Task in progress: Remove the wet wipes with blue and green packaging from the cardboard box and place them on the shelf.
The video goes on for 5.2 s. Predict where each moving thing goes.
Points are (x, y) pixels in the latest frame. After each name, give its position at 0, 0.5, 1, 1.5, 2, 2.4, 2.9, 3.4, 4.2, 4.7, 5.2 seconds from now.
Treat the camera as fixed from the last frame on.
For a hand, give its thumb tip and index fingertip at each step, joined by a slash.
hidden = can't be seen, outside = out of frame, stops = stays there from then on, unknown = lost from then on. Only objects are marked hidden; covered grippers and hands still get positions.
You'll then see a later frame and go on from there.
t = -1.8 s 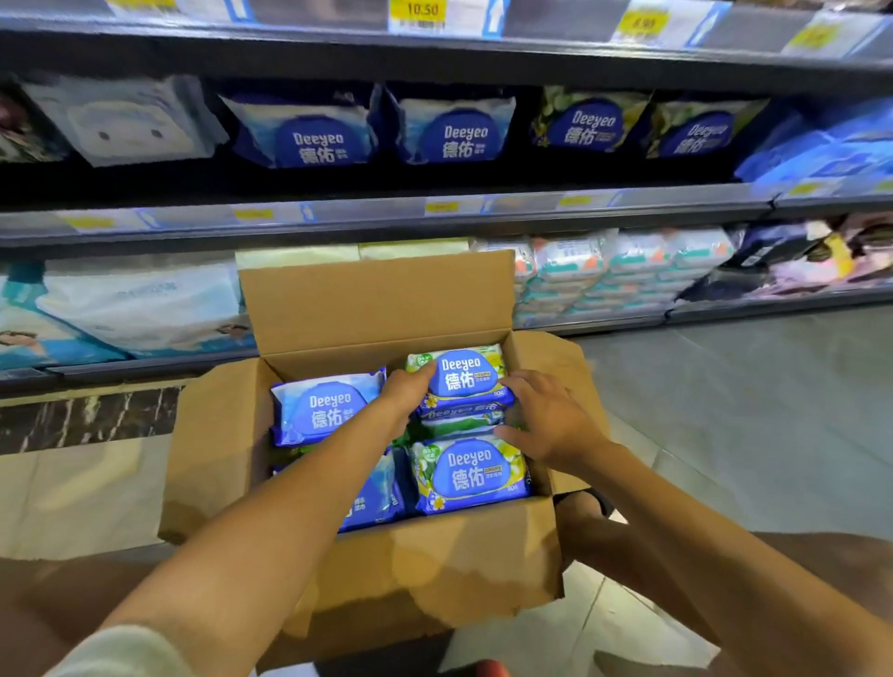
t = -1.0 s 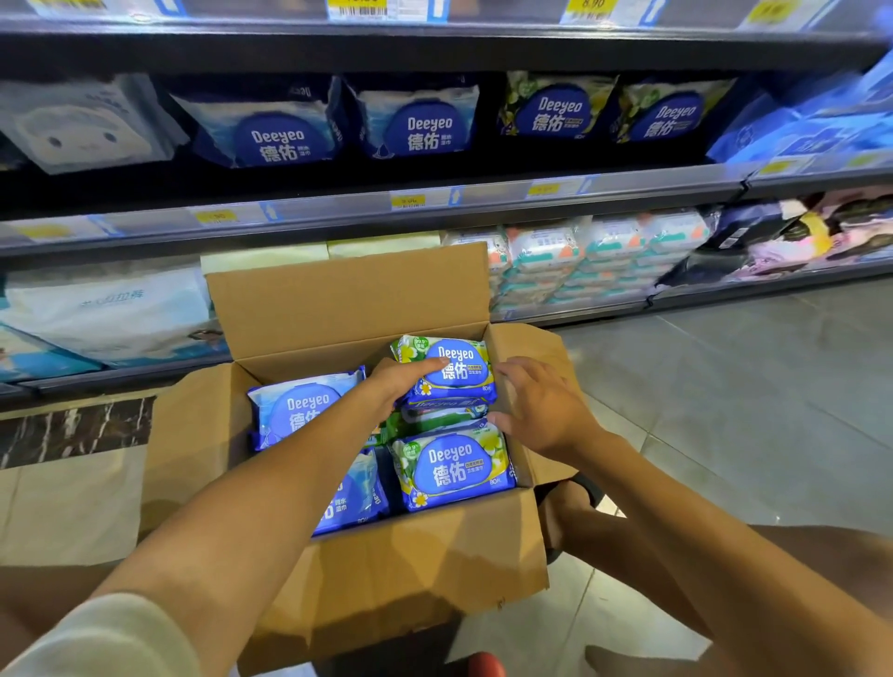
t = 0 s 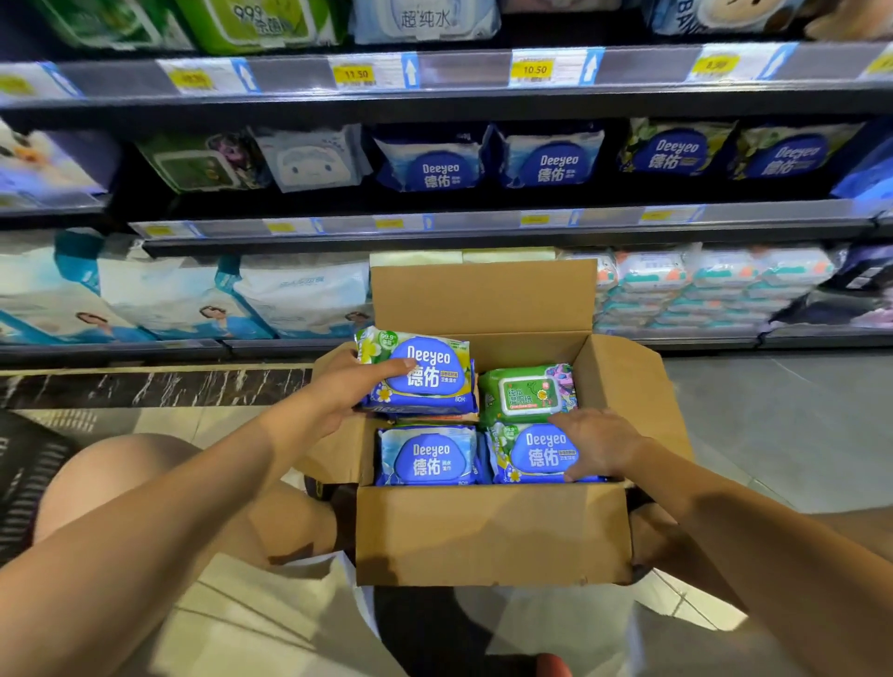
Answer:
blue and green floral Deeyeo wipes pack: (416, 370) (412, 358) (410, 345) (415, 285) (487, 216) (557, 223) (609, 237) (657, 233) (664, 231) stops
blue and green floral Deeyeo wipes pack: (541, 451) (535, 448) (534, 415) (578, 338) (705, 269) (786, 260) (815, 229) (827, 172) (811, 167) (809, 169) (801, 181)
left hand: (415, 363)/(403, 363) (409, 352)/(400, 355) (409, 336)/(400, 340) (409, 272)/(397, 280) (482, 200)/(457, 209) (557, 212)/(524, 216) (612, 229)/(583, 231) (655, 232)/(631, 230) (672, 228)/(631, 230) (673, 238)/(639, 236) (666, 232)/(639, 228)
right hand: (562, 477)/(553, 416) (552, 473)/(545, 410) (546, 449)/(544, 390) (600, 373)/(598, 312) (720, 321)/(720, 217) (803, 316)/(813, 214) (825, 278)/(857, 196) (855, 216)/(876, 143) (822, 196)/(856, 140) (812, 188)/(869, 183) (800, 199)/(858, 197)

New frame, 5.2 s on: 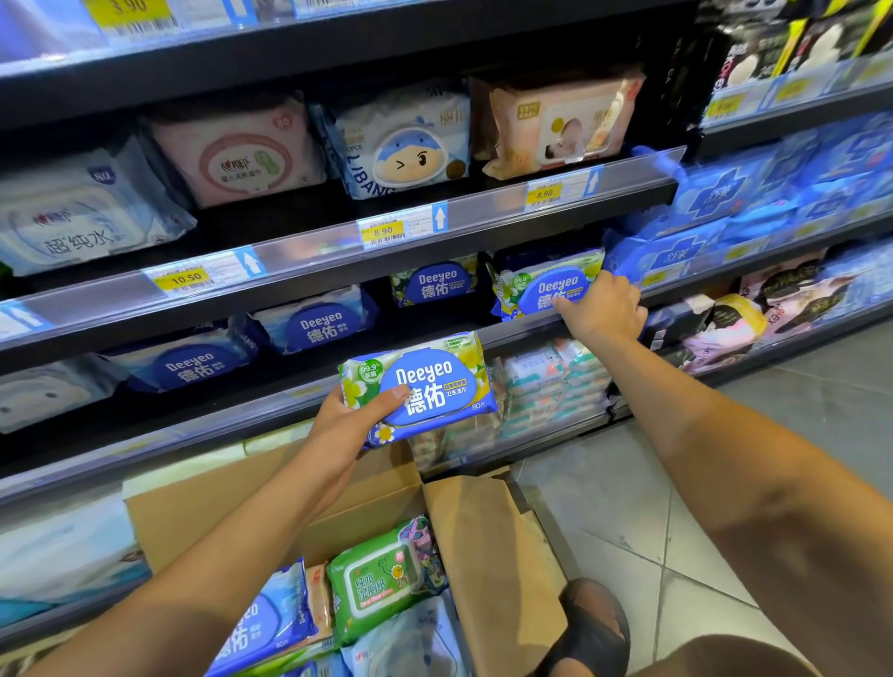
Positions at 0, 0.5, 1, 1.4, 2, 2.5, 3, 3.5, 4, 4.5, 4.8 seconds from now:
blue and green floral Deeyeo wipes pack: (419, 387) (414, 393) (413, 393) (409, 386) (433, 374) (440, 326) (437, 298) (438, 308) (443, 313) (454, 308) (455, 311)
left hand: (404, 395)/(399, 383) (408, 403)/(392, 389) (405, 404)/(392, 391) (404, 398)/(386, 383) (423, 375)/(388, 368) (418, 342)/(411, 335) (414, 316)/(405, 320) (413, 324)/(392, 329) (416, 336)/(395, 355) (417, 331)/(406, 348) (399, 380)/(382, 339)
right hand: (555, 301)/(603, 287) (514, 313)/(531, 279) (539, 307)/(551, 274) (521, 328)/(524, 313) (484, 383)/(479, 375) (478, 329)/(498, 309) (479, 298)/(500, 271) (459, 335)/(482, 292) (466, 338)/(488, 301) (471, 344)/(489, 308) (466, 380)/(476, 331)

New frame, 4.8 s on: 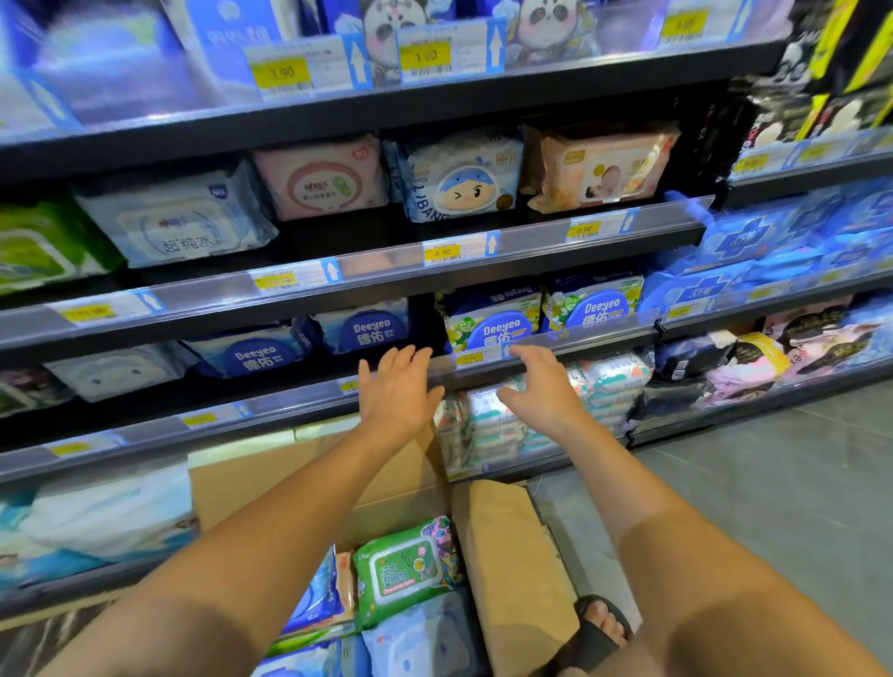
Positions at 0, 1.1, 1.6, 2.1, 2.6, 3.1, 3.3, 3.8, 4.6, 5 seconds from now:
blue Deeyeo wipes pack: (313, 662) (313, 662) outside outside (322, 653) (354, 632) (374, 625) (419, 609) (422, 595) (422, 584)
blue Deeyeo wipes pack: (314, 593) (314, 593) (314, 593) (314, 593) (314, 593) (314, 593) (292, 584) (303, 589) (320, 601) (326, 599)
left hand: (440, 384)/(427, 347) outside/(218, 622) outside/(223, 651) outside/(219, 650) outside/(218, 623) (236, 665)/(247, 596) (248, 655)/(263, 594) (247, 623)/(236, 609) (285, 617)/(271, 627) (300, 614)/(280, 608)
right hand: (500, 389)/(512, 346) (313, 653)/(323, 571) outside/(343, 651) outside/(309, 667) (294, 667)/(339, 633) (300, 656)/(350, 616) (323, 654)/(366, 617) (383, 620)/(406, 603) (392, 601)/(411, 592) (391, 593)/(407, 584)

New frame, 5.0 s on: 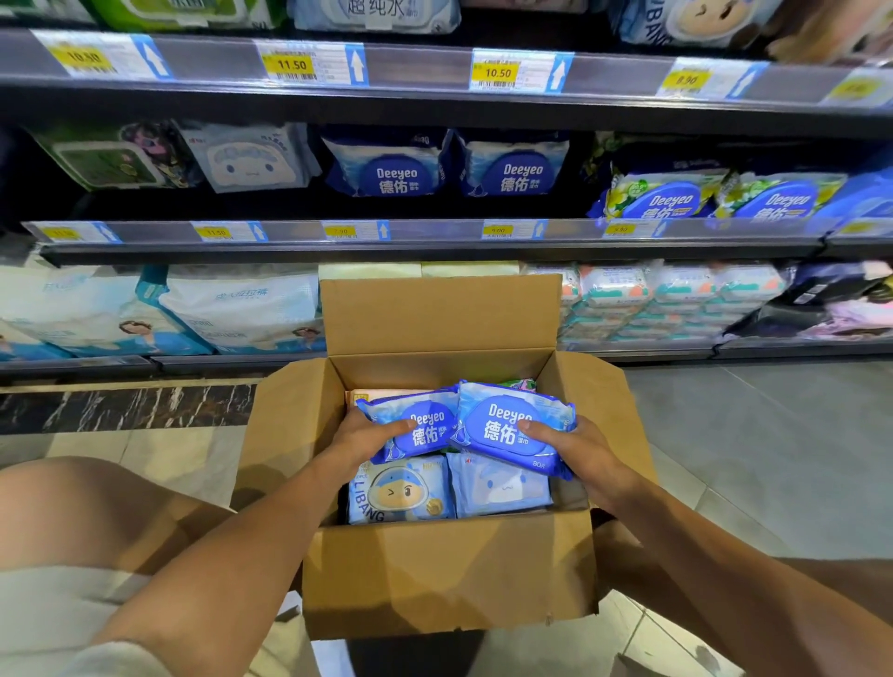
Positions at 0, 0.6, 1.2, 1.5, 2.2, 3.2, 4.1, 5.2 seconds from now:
blue Deeyeo wipes pack: (512, 427) (539, 379) (556, 258) (549, 207) (532, 182) (528, 201) stops
blue Deeyeo wipes pack: (412, 423) (403, 372) (357, 287) (355, 275) (357, 259) (367, 258) (387, 205) (400, 194)
left hand: (422, 424)/(393, 418) (401, 385)/(380, 373) (345, 289)/(326, 279) (344, 272)/(325, 267) (346, 252)/(325, 249) (354, 259)/(332, 246) (362, 210)/(327, 193) (371, 200)/(345, 189)
right hand: (521, 422)/(528, 420) (552, 381)/(555, 371) (563, 274)/(602, 248) (551, 220)/(594, 185) (550, 200)/(585, 185) (547, 226)/(583, 180) (430, 206)/(430, 188) (430, 218)/(447, 188)

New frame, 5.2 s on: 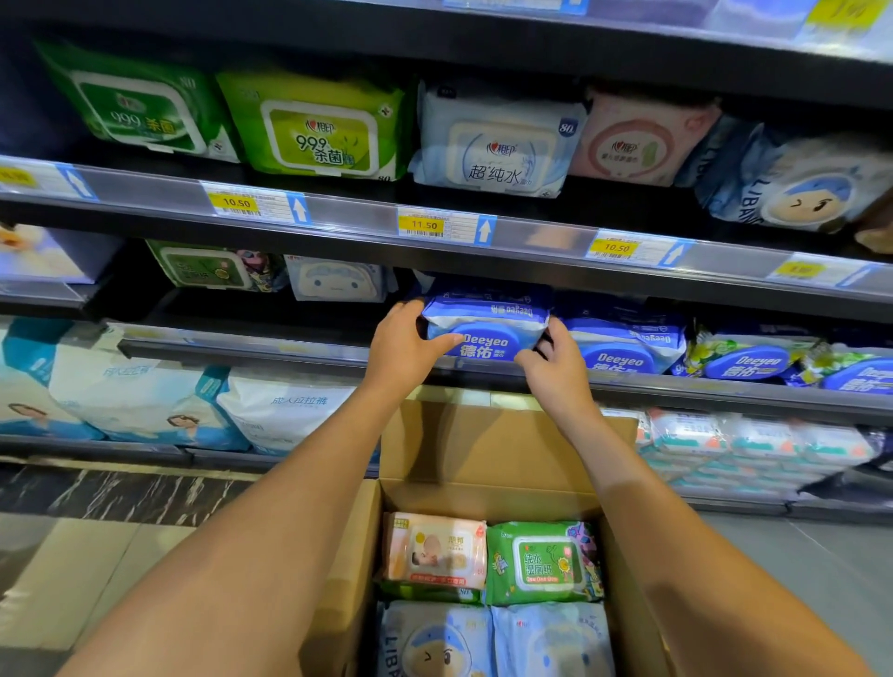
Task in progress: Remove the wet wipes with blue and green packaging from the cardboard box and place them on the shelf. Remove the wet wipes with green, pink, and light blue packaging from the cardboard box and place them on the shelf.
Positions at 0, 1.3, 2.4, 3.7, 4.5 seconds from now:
light blue cartoon puppy wipes pack: (553, 643) (553, 643) (553, 643) (545, 648) (508, 604)
left hand: (459, 334)/(431, 319) (438, 416)/(415, 343) (461, 655)/(480, 575) (528, 623)/(501, 588) (524, 603)/(476, 558)
right hand: (516, 357)/(531, 326) (545, 429)/(562, 372) outside/(574, 604) outside/(572, 612) (549, 658)/(536, 545)

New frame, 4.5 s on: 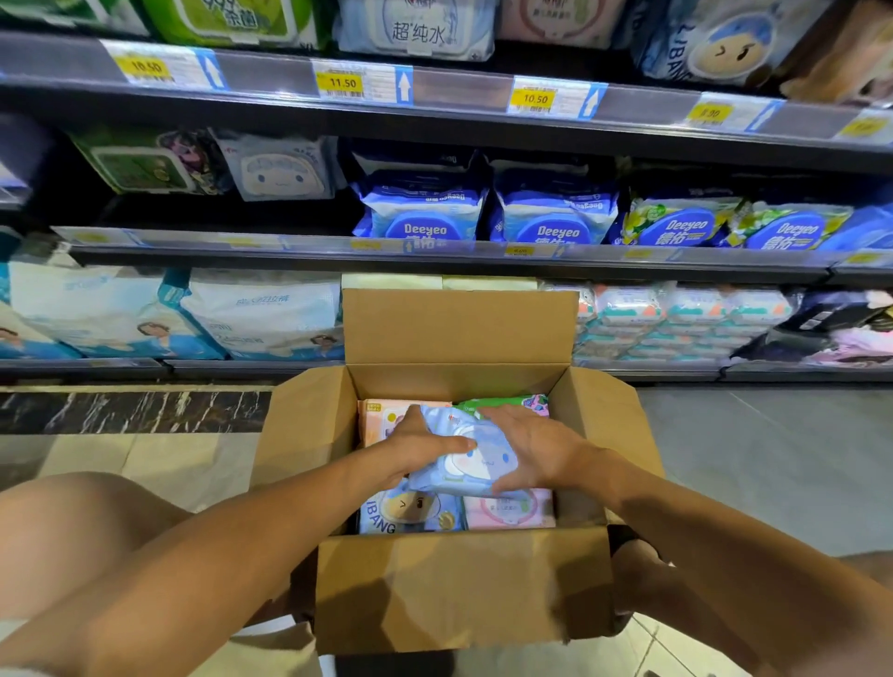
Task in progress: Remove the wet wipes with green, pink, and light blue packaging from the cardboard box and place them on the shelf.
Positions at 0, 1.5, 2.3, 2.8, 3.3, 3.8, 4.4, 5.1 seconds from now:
light blue cartoon puppy wipes pack: (465, 452) (346, 412) (300, 416) (303, 414) (305, 414) (236, 359) (58, 315) outside
green wipes pack with pink cartoon: (505, 406) (471, 427) (402, 459) (401, 461) (418, 450) (438, 386) (326, 263) (161, 186)
left hand: (474, 443)/(437, 422) (349, 405)/(341, 394) (301, 408)/(302, 398) (307, 407)/(308, 397) (306, 404)/(306, 393) (239, 338)/(249, 327) (58, 304)/(85, 292) outside
right hand: (495, 482)/(486, 403) (490, 456)/(486, 394) (415, 444)/(439, 410) (413, 457)/(431, 463) (426, 435)/(461, 437) (450, 367)/(474, 365) (342, 264)/(365, 256) (162, 157)/(242, 185)

